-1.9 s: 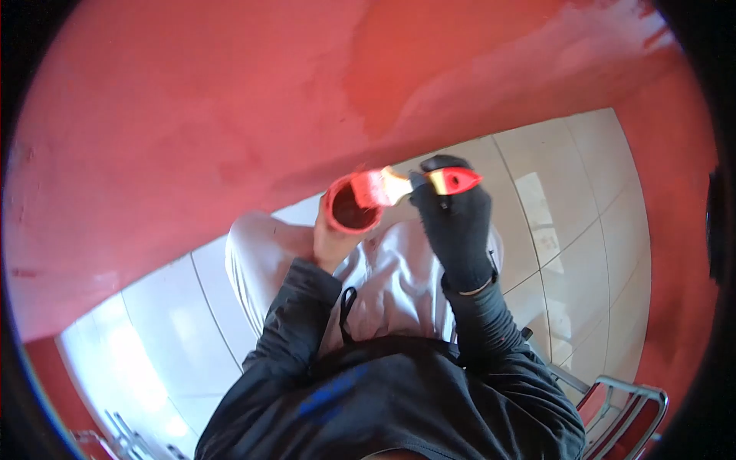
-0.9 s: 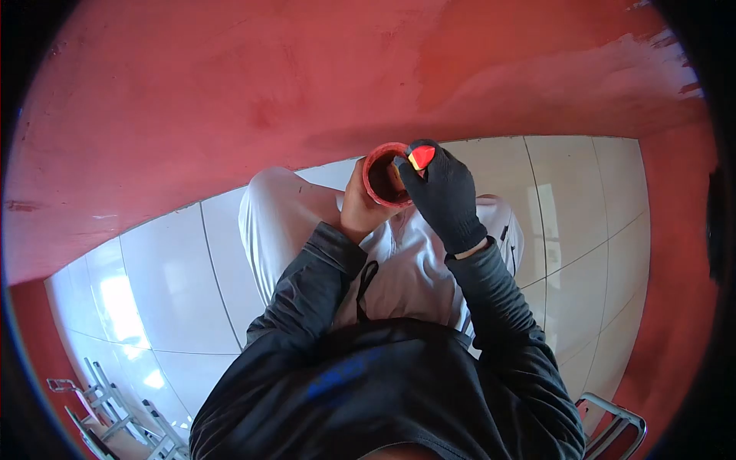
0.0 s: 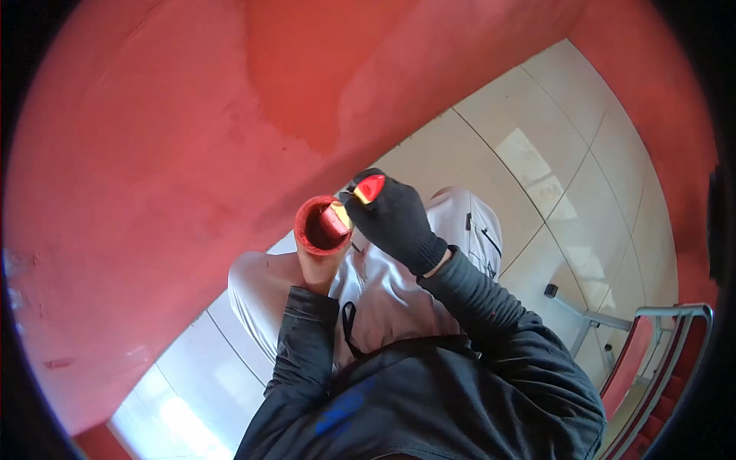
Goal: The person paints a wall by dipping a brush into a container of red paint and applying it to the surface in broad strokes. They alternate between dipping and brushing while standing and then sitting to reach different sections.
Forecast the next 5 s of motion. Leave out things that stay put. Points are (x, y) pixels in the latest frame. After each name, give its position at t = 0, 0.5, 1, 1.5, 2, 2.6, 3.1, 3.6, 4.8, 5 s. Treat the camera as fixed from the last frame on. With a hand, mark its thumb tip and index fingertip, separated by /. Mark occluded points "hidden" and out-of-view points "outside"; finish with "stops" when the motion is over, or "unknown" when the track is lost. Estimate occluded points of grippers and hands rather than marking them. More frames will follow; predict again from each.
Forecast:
red paint cup: (323, 225) (336, 206) (338, 172) (305, 213) stops
paintbrush with yellow and red handle: (351, 205) (378, 183) (411, 137) (419, 134) (401, 131) (408, 138) (398, 116) (385, 142) (376, 88) (369, 160)
left hand: (353, 232)/(325, 204) (365, 219)/(340, 189) (356, 188)/(349, 175) (335, 226)/(325, 209) (335, 225)/(327, 212) (337, 226)/(328, 215) (331, 226)/(324, 218) (332, 232)/(319, 214) (338, 227)/(326, 208) (337, 226)/(327, 212)
right hand: (346, 200)/(357, 193) (376, 177)/(386, 171) (430, 135)/(425, 138) (428, 126)/(425, 127) (411, 124)/(411, 125) (420, 133)/(418, 133) (418, 117)/(413, 115) (402, 146)/(399, 143) (395, 104)/(393, 98) (381, 164)/(381, 161)

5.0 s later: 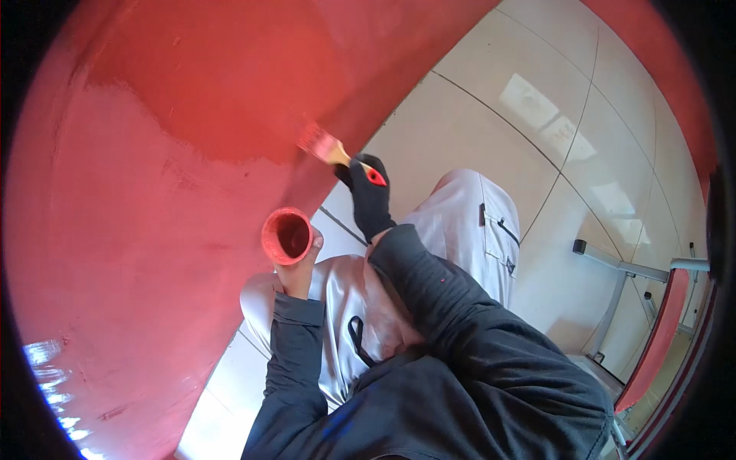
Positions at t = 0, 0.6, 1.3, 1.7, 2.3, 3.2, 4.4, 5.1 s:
paintbrush with yellow and red handle: (342, 156) (370, 22) outside (403, 116) (393, 43) outside outside outside
right hand: (356, 158)/(356, 154) (399, 25)/(386, 24) outside (406, 108)/(406, 108) (403, 38)/(395, 38) outside outside outside

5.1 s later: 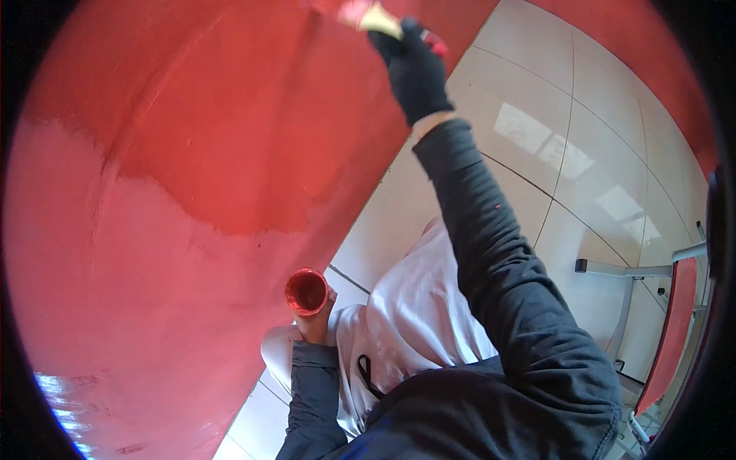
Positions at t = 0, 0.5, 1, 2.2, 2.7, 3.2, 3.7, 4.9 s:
red paint cup: (306, 292) (311, 292) (336, 258) (327, 286) stops
paintbrush with yellow and red handle: (386, 24) (362, 46) (390, 175) (224, 259) (267, 286) (263, 266) (157, 229) (78, 335)
left hand: (332, 295)/(321, 288) (341, 294)/(326, 285) (368, 264)/(339, 245) (352, 290)/(316, 275) (349, 294)/(315, 276) (346, 293)/(312, 277) (350, 293)/(315, 278) (352, 294)/(316, 278)
right hand: (412, 30)/(397, 32) (368, 48)/(371, 48) (399, 172)/(395, 168) (255, 268)/(231, 268) (295, 300)/(276, 299) (288, 281)/(273, 283) (179, 255)/(168, 237) (94, 341)/(81, 345)

